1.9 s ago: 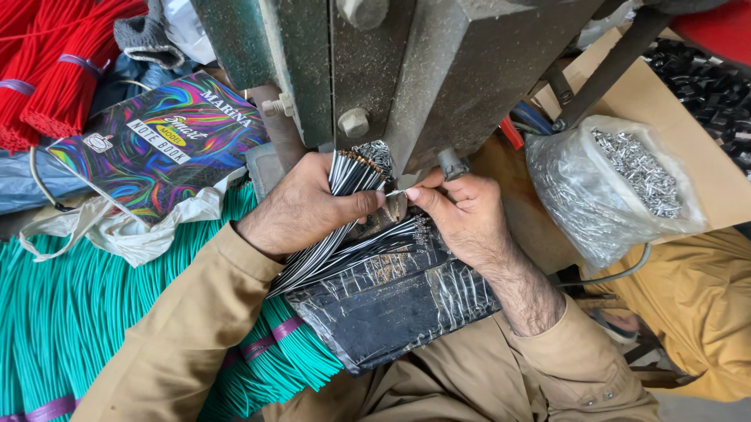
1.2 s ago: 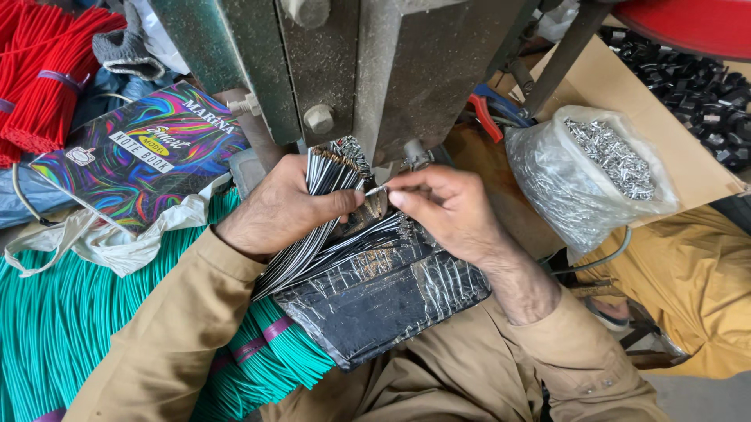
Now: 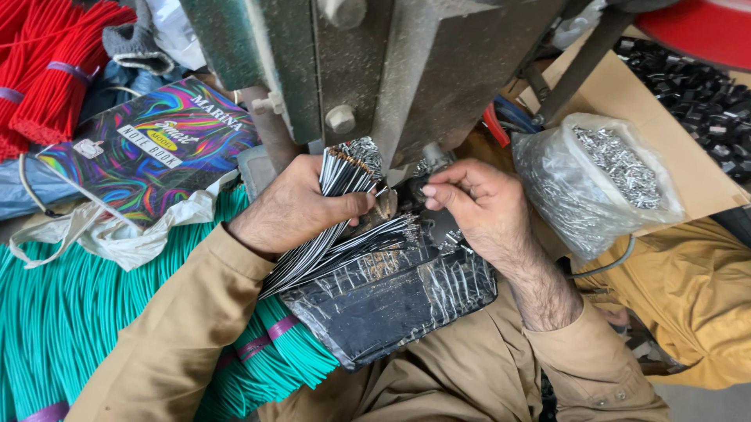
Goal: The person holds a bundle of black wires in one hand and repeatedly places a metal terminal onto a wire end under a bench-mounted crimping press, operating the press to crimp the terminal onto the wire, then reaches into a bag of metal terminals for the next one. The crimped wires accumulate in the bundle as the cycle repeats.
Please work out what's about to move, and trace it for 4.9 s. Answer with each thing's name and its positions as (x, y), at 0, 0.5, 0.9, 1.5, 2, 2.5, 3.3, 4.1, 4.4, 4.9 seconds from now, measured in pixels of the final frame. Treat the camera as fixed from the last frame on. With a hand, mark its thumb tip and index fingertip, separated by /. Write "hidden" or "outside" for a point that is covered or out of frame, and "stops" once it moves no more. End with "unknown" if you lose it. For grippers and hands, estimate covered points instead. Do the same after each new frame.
small metal terminal: (422, 190) (389, 190) hidden hidden hidden hidden hidden hidden hidden hidden
small metal terminal: hidden hidden hidden hidden (447, 230) (454, 206) (394, 187) (396, 205) (396, 212) hidden
right hand: (432, 189)/(433, 184) (402, 189)/(401, 188) (407, 191)/(402, 193) (476, 226)/(464, 216) (454, 235)/(454, 228) (458, 208)/(458, 199) (408, 188)/(406, 183) (399, 192)/(396, 188) (414, 214)/(407, 203) (452, 216)/(452, 209)

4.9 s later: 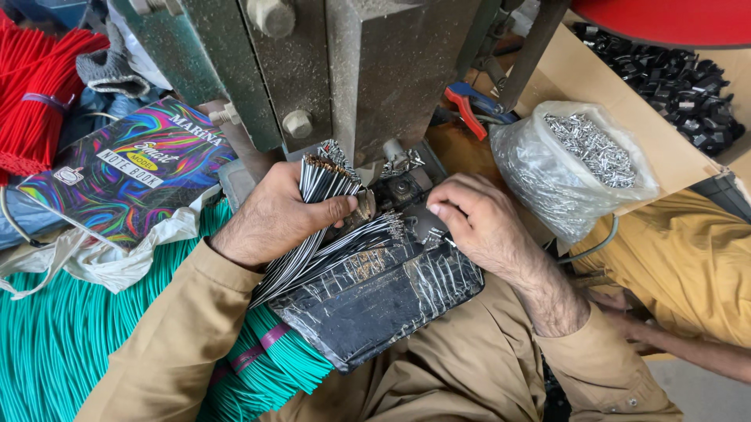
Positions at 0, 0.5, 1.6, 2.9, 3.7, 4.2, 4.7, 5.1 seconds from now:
small metal terminal: hidden (374, 187) (373, 205) hidden hidden hidden hidden hidden
small metal terminal: hidden hidden hidden (432, 221) (373, 189) (371, 190) hidden hidden
right hand: (436, 209)/(436, 203) (387, 190)/(384, 184) (397, 214)/(388, 203) (443, 221)/(441, 212) (384, 188)/(380, 184) (385, 191)/(383, 187) (434, 201)/(427, 191) (448, 202)/(446, 195)

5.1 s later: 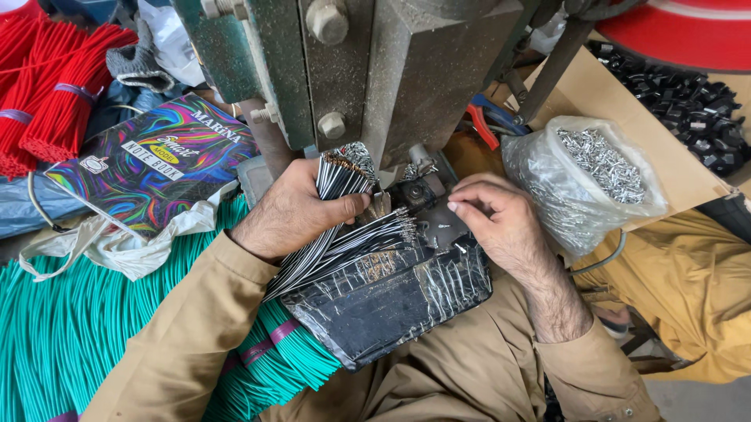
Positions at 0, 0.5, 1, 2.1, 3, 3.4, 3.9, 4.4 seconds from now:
small metal terminal: (448, 204) (391, 190) (385, 192) hidden hidden hidden hidden hidden
small metal terminal: hidden hidden hidden (388, 190) (385, 191) (383, 198) (400, 213) hidden
right hand: (459, 207)/(458, 200) (404, 193)/(400, 185) (396, 192)/(393, 190) (403, 187)/(399, 184) (399, 190)/(399, 187) (398, 198)/(396, 192) (415, 214)/(412, 204) (459, 223)/(453, 214)

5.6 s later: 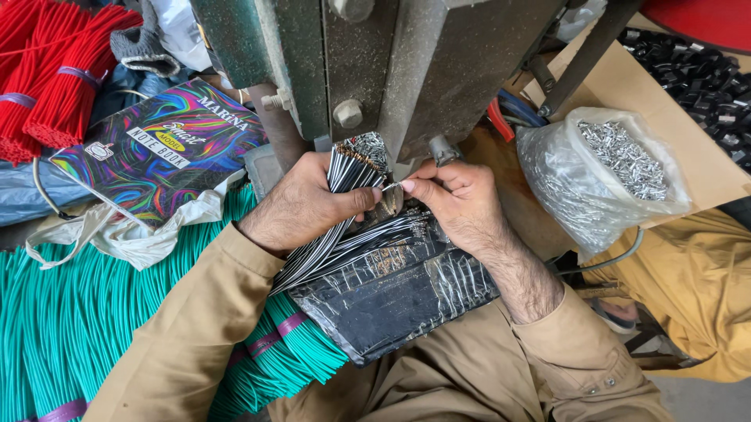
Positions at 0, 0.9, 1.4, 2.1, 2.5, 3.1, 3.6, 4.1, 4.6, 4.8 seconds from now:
small metal terminal: hidden hidden (440, 237) (399, 183) (393, 184) (407, 207) hidden hidden hidden hidden
small metal terminal: hidden hidden hidden hidden hidden hidden hidden (420, 186) (395, 184) hidden
right hand: (408, 185)/(405, 183) (406, 190)/(403, 184) (442, 246)/(446, 232) (415, 183)/(412, 174) (406, 186)/(404, 182) (430, 210)/(420, 202) (458, 238)/(465, 225) (437, 193)/(430, 183) (409, 185)/(404, 181) (408, 184)/(406, 182)

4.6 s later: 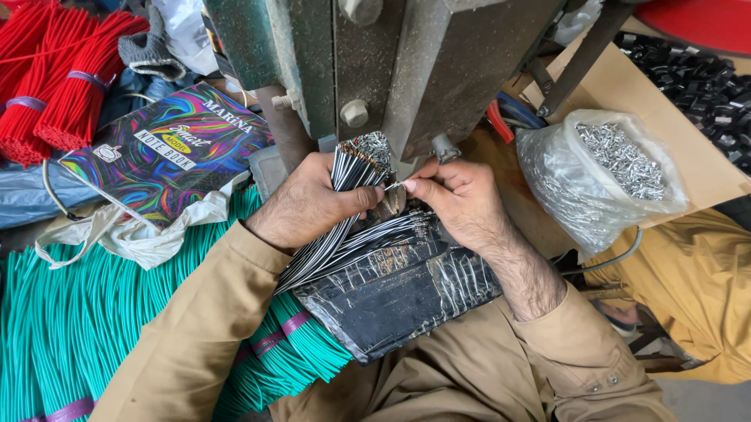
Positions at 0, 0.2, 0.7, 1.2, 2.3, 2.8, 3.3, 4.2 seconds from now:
small metal terminal: hidden hidden hidden hidden hidden (453, 198) (449, 191) (400, 183)
right hand: (412, 185)/(407, 182) (411, 185)/(409, 183) (557, 157)/(550, 147) (633, 165)/(628, 154) (468, 212)/(461, 204) (457, 207)/(458, 194) (460, 196)/(453, 185) (413, 185)/(409, 180)

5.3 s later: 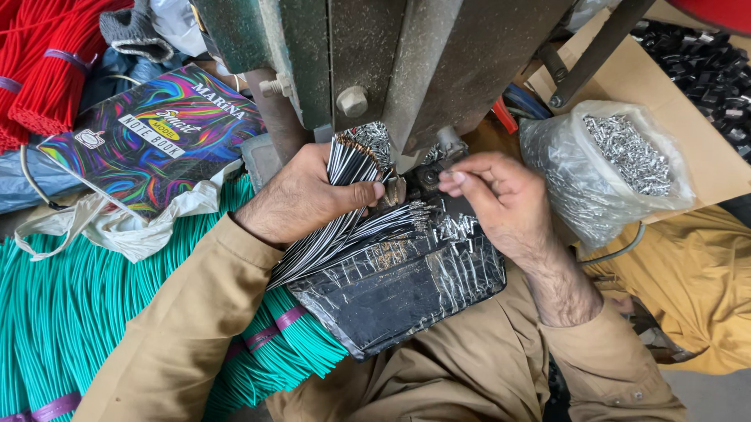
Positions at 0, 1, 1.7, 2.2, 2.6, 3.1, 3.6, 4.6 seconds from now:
left hand: (380, 193)/(376, 196) (376, 188)/(374, 190) (384, 198)/(384, 190) (379, 195)/(382, 190) (380, 188)/(381, 187) (375, 192)/(384, 181) (381, 188)/(378, 194) (379, 191)/(382, 187)
right hand: (459, 176)/(454, 170) (414, 177)/(412, 176) (457, 202)/(455, 194) (429, 178)/(423, 166) (413, 177)/(409, 169) (414, 177)/(409, 170) (450, 224)/(446, 212) (453, 212)/(454, 206)

